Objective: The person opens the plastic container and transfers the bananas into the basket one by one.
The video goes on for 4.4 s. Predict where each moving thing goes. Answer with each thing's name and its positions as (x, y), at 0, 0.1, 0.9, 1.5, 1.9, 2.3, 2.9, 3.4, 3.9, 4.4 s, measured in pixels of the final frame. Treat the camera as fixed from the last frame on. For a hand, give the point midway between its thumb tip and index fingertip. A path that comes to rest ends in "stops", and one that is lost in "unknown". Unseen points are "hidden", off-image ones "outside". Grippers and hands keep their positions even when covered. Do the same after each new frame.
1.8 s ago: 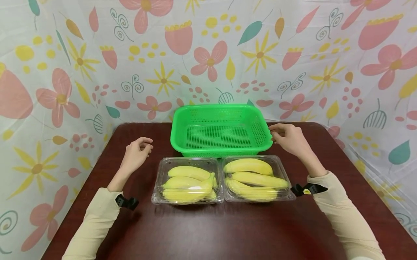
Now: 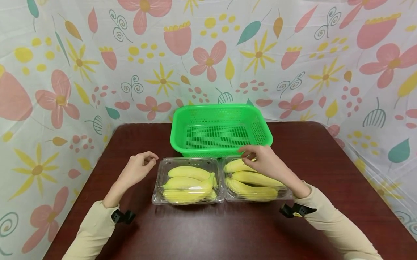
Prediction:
left hand: (164, 160) (164, 161) (164, 171) (164, 181) (163, 189) (163, 194) (163, 202) (163, 205) (161, 205) (160, 203)
right hand: (247, 156) (245, 157) (239, 168) (233, 175) (230, 182) (228, 192) (229, 199) (230, 204) (228, 203) (231, 200)

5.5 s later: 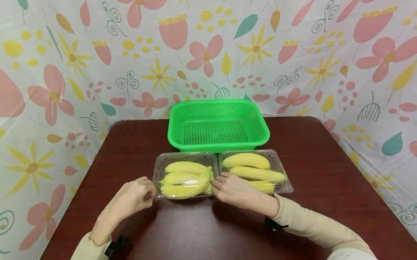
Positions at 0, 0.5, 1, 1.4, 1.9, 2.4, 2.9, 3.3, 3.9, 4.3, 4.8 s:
left hand: (157, 197) (157, 196) (155, 194) (155, 187) (155, 180) (155, 172) (155, 160) (154, 143) (156, 129) (157, 124) (160, 122)
right hand: (225, 188) (224, 183) (225, 189) (225, 182) (224, 180) (222, 172) (222, 159) (219, 140) (218, 135) stops

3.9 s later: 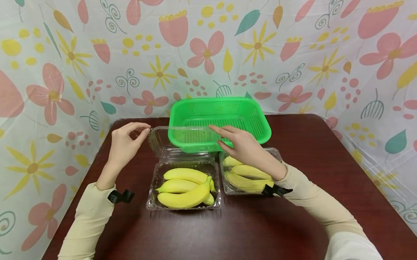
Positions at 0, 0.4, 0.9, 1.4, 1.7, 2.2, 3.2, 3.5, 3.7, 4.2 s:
left hand: (156, 128) (158, 123) (160, 121) (161, 122) (158, 123) (156, 132) (184, 186) (187, 190) stops
right hand: (219, 134) (220, 133) (220, 132) (227, 130) (235, 134) (253, 129) (276, 128) (276, 127) (272, 126) (271, 122)

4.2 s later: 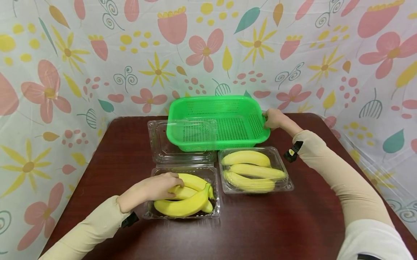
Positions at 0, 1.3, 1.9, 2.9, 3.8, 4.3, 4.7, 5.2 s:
yellow banana: (184, 207) (184, 207) (185, 208) (185, 202) (177, 183) (175, 177) (169, 170) (160, 161)
left hand: (186, 192) (185, 196) (182, 209) (182, 203) (178, 185) (177, 179) (171, 174) (161, 166)

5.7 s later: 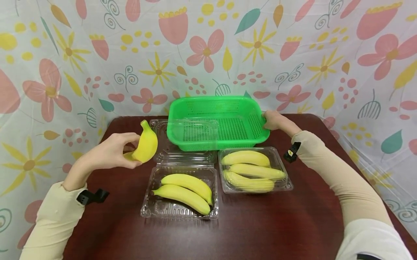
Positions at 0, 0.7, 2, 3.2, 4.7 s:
yellow banana: (147, 147) (141, 132) (147, 120) (166, 129) (201, 123)
left hand: (150, 156) (146, 141) (152, 125) (169, 129) (168, 117)

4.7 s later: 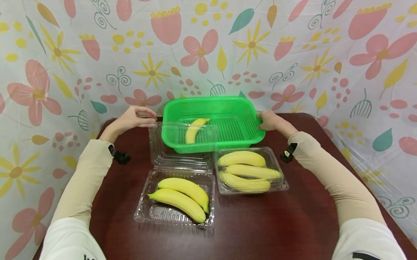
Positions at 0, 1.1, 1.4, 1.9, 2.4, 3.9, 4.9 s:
left hand: (162, 119) (159, 153) (169, 165) (182, 183) (182, 194) (177, 212) (175, 202)

